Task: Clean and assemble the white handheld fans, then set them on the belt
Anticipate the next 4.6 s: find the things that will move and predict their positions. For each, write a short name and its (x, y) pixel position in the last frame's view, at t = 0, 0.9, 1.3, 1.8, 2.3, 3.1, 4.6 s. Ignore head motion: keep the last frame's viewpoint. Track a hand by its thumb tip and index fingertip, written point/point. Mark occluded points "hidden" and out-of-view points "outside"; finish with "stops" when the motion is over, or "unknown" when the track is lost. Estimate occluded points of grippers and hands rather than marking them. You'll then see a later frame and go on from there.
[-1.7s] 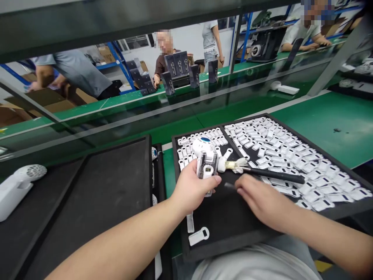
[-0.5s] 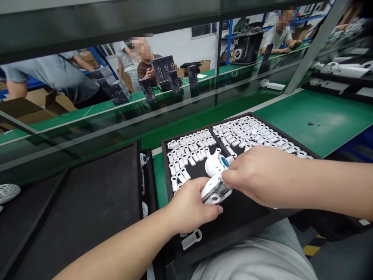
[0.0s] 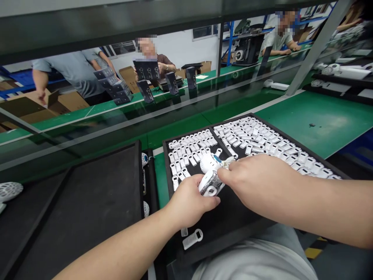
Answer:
white handheld fan: (211, 175) (206, 171) (206, 171) (208, 172) (207, 179) (208, 175) (188, 165)
cloth-wrapped hammer with black handle: (230, 162) (230, 162) (230, 162) (230, 162) (230, 162) (230, 162) (237, 165)
left hand: (216, 201)/(210, 193) (216, 186)/(211, 188) (215, 186)/(209, 190) (217, 190)/(212, 194) (216, 191)/(211, 186) (215, 190)/(211, 193) (203, 174)/(197, 166)
right hand: (242, 185)/(232, 184) (239, 179)/(237, 185) (238, 182)/(236, 187) (236, 187)/(231, 191) (240, 176)/(244, 182) (237, 186)/(232, 188) (237, 167)/(240, 167)

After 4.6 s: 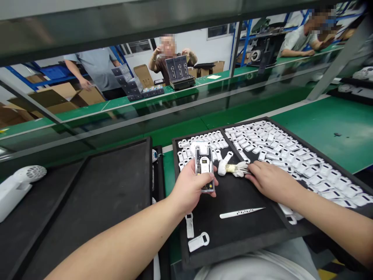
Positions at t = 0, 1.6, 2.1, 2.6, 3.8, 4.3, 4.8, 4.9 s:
white handheld fan: (203, 165) (201, 156) (202, 152) (201, 148) (166, 117) stops
white handheld fan: (22, 178) (22, 178) (22, 178) (22, 178) (22, 178) outside (69, 144) (118, 142)
cloth-wrapped hammer with black handle: (251, 170) (325, 206) (296, 195) (276, 188) (285, 192) (264, 196) stops
white plastic cover plate: hidden hidden hidden hidden hidden hidden (234, 199) (228, 192)
left hand: (216, 176)/(210, 167) (223, 180)/(211, 165) (222, 179)/(211, 165) (220, 178)/(208, 161) (32, 175)/outside (30, 197)/(1, 208) (92, 154)/(103, 155) (129, 153)/(139, 151)
right hand: (250, 172)/(252, 172) (254, 193)/(251, 207) unknown

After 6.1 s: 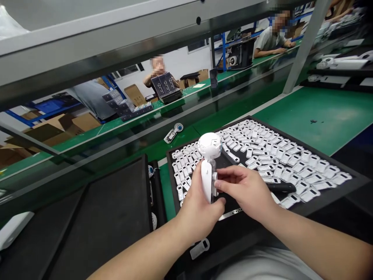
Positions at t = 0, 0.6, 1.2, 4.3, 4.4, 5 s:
white handheld fan: (209, 166) (183, 160) (185, 161) (161, 132) stops
white handheld fan: (13, 230) (13, 230) (13, 230) (111, 199) (125, 181) (217, 173)
cloth-wrapped hammer with black handle: (268, 187) (260, 166) (294, 187) (228, 188) stops
white plastic cover plate: (215, 184) (190, 167) (194, 170) hidden hidden hidden
left hand: (220, 199)/(202, 162) (198, 179)/(192, 162) (203, 186)/(194, 164) (124, 194)/(128, 194) (134, 185)/(139, 181) (218, 188)/(215, 169)
right hand: (213, 182)/(214, 175) (252, 175)/(252, 181) (242, 191)/(240, 195) unknown

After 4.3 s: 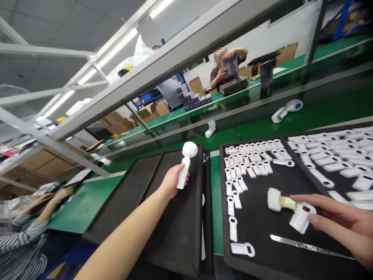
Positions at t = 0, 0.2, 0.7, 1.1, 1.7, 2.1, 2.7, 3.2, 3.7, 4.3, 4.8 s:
white handheld fan: (186, 164) (198, 155) (297, 183) (285, 174) (253, 157) (253, 153) (255, 152) (264, 162) (259, 159) (255, 170) (258, 173)
cloth-wrapped hammer with black handle: (300, 206) (300, 206) (300, 206) (300, 206) (327, 209) (305, 205) (310, 207) (367, 219) (334, 214) (314, 210) (331, 218)
metal tweezers: (309, 247) (309, 247) (309, 247) (309, 247) (309, 247) (309, 247) (309, 247) (309, 247) (309, 247) (309, 247) (294, 231)
white plastic cover plate: hidden hidden (331, 209) (297, 201) (257, 166) (257, 166) (258, 170) (264, 178) (256, 168) (255, 184) (258, 187)
left hand: (188, 164)/(189, 165) (197, 161)/(199, 159) (294, 200)/(290, 177) (313, 229)/(275, 166) (265, 182)/(258, 158) (269, 188)/(259, 158) (266, 192)/(258, 160) (270, 201)/(263, 165) (267, 185)/(262, 162) (259, 165)/(267, 168) (260, 170)/(261, 173)

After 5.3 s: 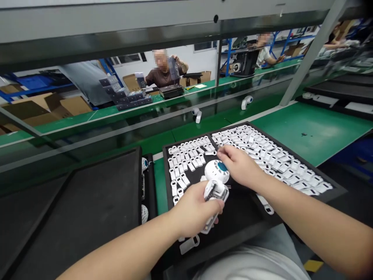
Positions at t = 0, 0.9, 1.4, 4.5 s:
white handheld fan: (215, 191) (189, 166) (188, 164) hidden
cloth-wrapped hammer with black handle: (234, 183) (230, 172) (291, 179) (206, 193)
metal tweezers: (220, 152) (217, 176) stops
white plastic cover plate: (218, 193) (190, 168) (188, 166) hidden
left hand: (219, 202)/(215, 199) (202, 178)/(194, 167) (200, 177)/(192, 165) unknown
right hand: (221, 153)/(219, 158) (233, 180)/(234, 189) (239, 181)/(237, 190) unknown

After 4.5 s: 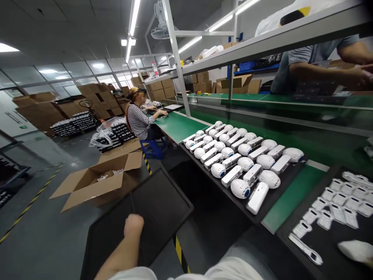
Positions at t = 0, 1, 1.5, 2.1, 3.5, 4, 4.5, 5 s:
white handheld fan: (262, 191) (262, 191) (262, 191) (283, 183) (355, 200) outside outside (356, 206)
cloth-wrapped hammer with black handle: (358, 253) outside outside outside hidden hidden outside outside
white plastic cover plate: (305, 248) (305, 248) (305, 248) (338, 256) (363, 214) outside outside (358, 217)
left hand: (147, 212)/(142, 210) (232, 156)/(229, 146) (258, 186)/(252, 179) (286, 179)/(282, 183) outside outside outside outside

